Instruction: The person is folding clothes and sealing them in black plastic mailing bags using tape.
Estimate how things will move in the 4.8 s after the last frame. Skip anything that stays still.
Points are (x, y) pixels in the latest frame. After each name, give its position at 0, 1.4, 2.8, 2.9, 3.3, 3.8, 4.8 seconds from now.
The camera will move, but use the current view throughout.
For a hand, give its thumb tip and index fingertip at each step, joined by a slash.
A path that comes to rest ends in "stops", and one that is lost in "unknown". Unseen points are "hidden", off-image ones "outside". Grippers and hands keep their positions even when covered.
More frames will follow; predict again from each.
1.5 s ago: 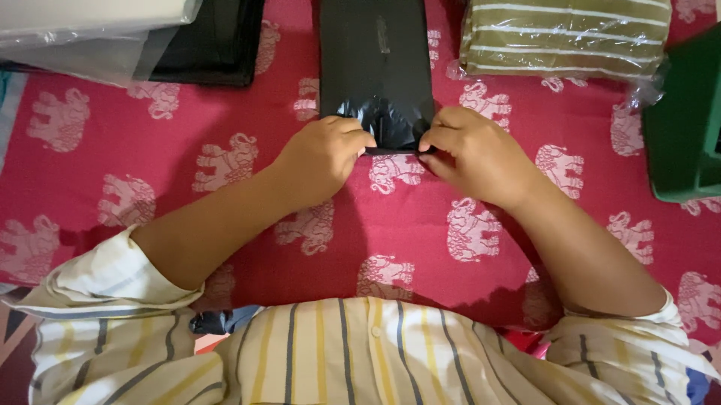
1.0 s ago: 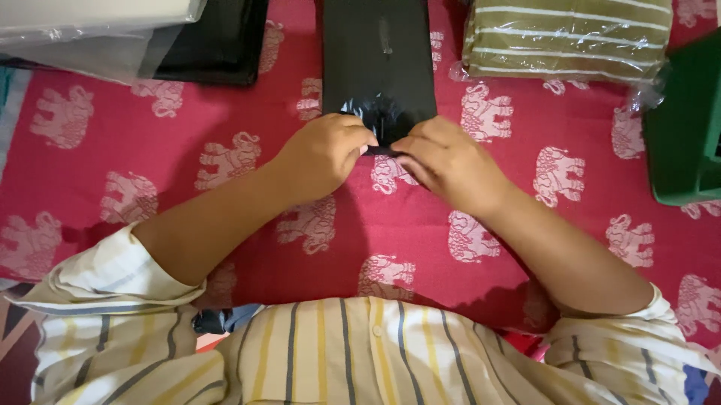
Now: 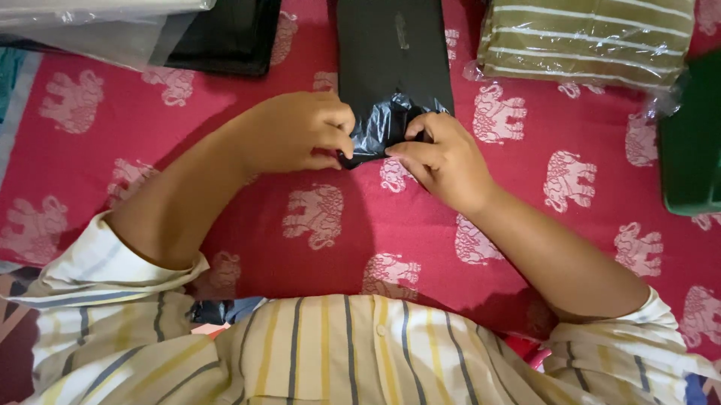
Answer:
left hand: (341, 165)/(342, 151) (359, 178)/(351, 161) (359, 160)/(363, 159) (358, 161)/(367, 158) (371, 159)/(374, 157) (379, 153)/(386, 135) (390, 147)/(387, 145)
right hand: (397, 154)/(392, 155) (396, 159)/(391, 154) (450, 160)/(452, 158) (450, 160)/(451, 158) (448, 155)/(447, 151) (449, 152)/(452, 150) (440, 144)/(441, 132)

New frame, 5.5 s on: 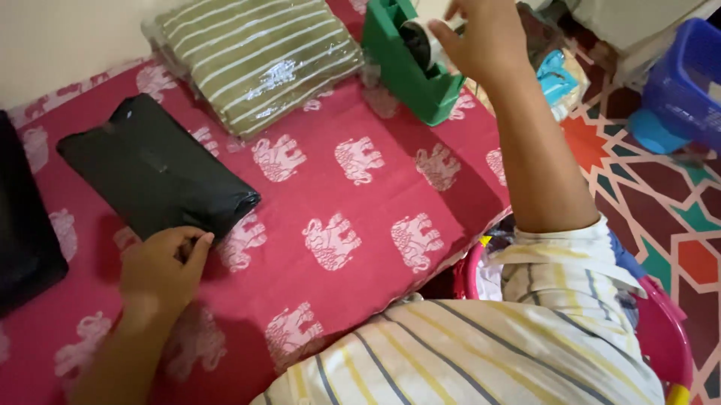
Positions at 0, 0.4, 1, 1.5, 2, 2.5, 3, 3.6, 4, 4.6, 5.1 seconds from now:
black plastic-wrapped parcel: (158, 174) (164, 172) (165, 173) (159, 175) (170, 165) (165, 180) (168, 181) (164, 183) (167, 181) (161, 179) (159, 180)
piece of clear tape: hidden hidden (451, 79) (466, 94) (346, 170) (211, 225) (212, 227) (209, 223) (211, 224) (213, 219) (214, 215)
left hand: (206, 237)/(208, 241) (208, 234)/(209, 238) (208, 237)/(208, 239) (206, 237)/(206, 238) (222, 230)/(221, 227) (223, 236)/(219, 234) (224, 232)/(215, 240) (223, 235)/(222, 232) (223, 234)/(218, 235) (224, 239)/(217, 234) (220, 234)/(215, 235)
right hand: (427, 31)/(445, 40) (437, 62)/(442, 77) (459, 79)/(469, 99) (467, 96)/(469, 101) (350, 168)/(339, 164) (235, 230)/(215, 223) (229, 232)/(220, 225) (229, 233)/(207, 217) (230, 234)/(211, 224) (228, 230)/(193, 211) (229, 220)/(205, 183)

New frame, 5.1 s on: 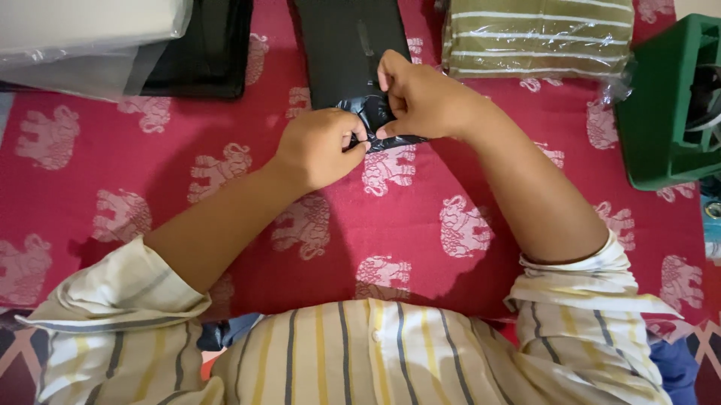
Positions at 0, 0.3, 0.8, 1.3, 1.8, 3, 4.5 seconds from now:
black plastic-wrapped parcel: (357, 65) (357, 64) (358, 66) (356, 58) (355, 55) (377, 131) (377, 126)
left hand: (364, 145)/(359, 143) (362, 142)/(357, 143) (320, 96)/(305, 72) (330, 91)/(313, 66) (330, 90)/(311, 55) (303, 115)/(338, 117) (346, 143)/(338, 73)
right hand: (383, 138)/(389, 92) (387, 132)/(390, 92) (412, 60)/(424, 61) (370, 93)/(407, 27) (371, 110)/(401, 15) (426, 70)/(402, 74) (382, 110)/(378, 72)

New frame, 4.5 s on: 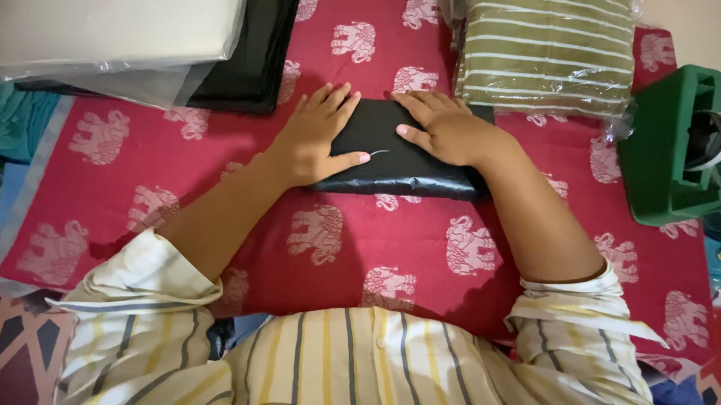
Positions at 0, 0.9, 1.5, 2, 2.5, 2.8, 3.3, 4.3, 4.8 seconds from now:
black plastic-wrapped parcel: (394, 146) (357, 168) (167, 230) (16, 394) (79, 313) stops
stack of clear plastic bags: (118, 32) (118, 32) (118, 32) (118, 32) (118, 32) (118, 32) (118, 32) outside outside
left hand: (364, 161)/(360, 96) (336, 169)/(314, 146) (156, 261)/(131, 215) (49, 392)/(15, 389) (131, 332)/(120, 353) outside (167, 78)/(148, 39) (218, 33)/(203, 25) (190, 20)/(195, 25)
right hand: (400, 131)/(397, 97) (392, 146)/(397, 150) (375, 190)/(350, 180) (383, 184)/(356, 174) (391, 185)/(364, 175) (375, 202)/(351, 191) (368, 201)/(342, 193) (253, 50)/(260, 53) (232, 34)/(247, 31)

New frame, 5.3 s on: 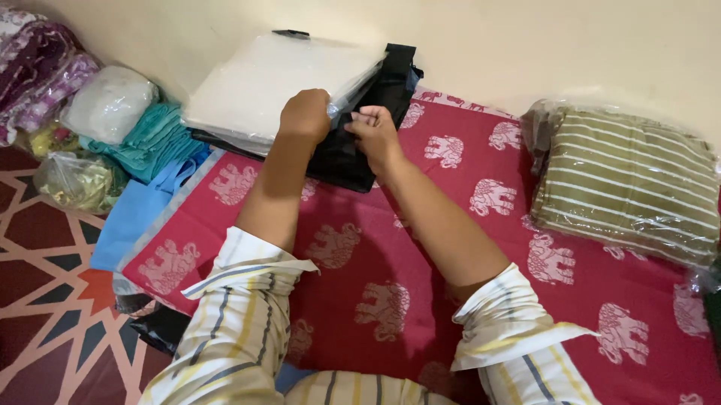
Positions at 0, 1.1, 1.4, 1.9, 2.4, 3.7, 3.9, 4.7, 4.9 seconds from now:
black plastic bag: (351, 141) (349, 182) (357, 196) (352, 211) (366, 233) (468, 290) (487, 311) (527, 284) (514, 279)
stack of clear plastic bags: (276, 88) (285, 94) (308, 119) stops
left hand: (316, 108)/(324, 114) (344, 143)/(342, 127) (345, 172)/(372, 130) (342, 172)/(372, 140) (345, 167)/(373, 142) (421, 272)/(433, 240) (428, 286)/(429, 258) (446, 322)/(471, 286) (447, 336)/(467, 278)
right hand: (347, 124)/(364, 111) (345, 226)/(328, 221) (344, 244)/(330, 236) (344, 270)/(341, 267) (364, 296)/(357, 285) (599, 353)/(588, 332) (618, 281)/(612, 270) (482, 127)/(485, 90) (487, 285)/(490, 273)

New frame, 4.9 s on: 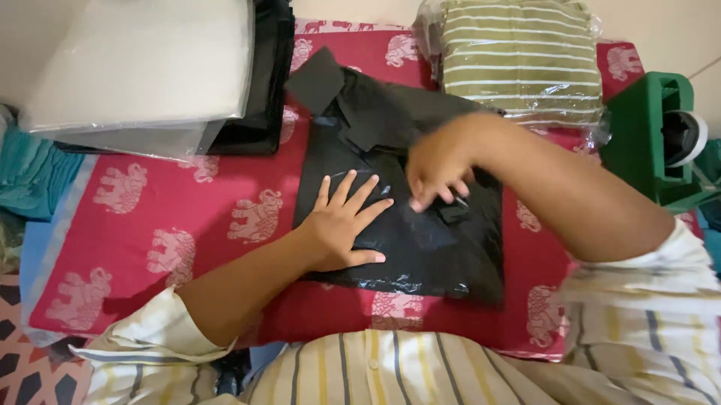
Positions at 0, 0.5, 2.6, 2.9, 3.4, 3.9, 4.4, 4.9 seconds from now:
black plastic bag: (397, 186) (404, 166) (407, 179) (394, 106) stops
olive striped garment in clear bag: (519, 62) (519, 62) (539, 66) (409, 189) (400, 189) (401, 187) (369, 182) (381, 174)
left hand: (383, 260)/(390, 201) (385, 263)/(391, 203) (386, 246)/(381, 173) (326, 189)/(313, 155) (297, 154)/(302, 116) (380, 242)/(376, 171) (347, 200)/(346, 183) (368, 234)/(385, 183)
right hand: (406, 201)/(411, 190) (404, 43)/(419, 43) (712, 26)/outside (425, 232)/(388, 198) (403, 243)/(386, 188) (397, 252)/(382, 192) (443, 201)/(415, 160) (419, 226)/(407, 161)

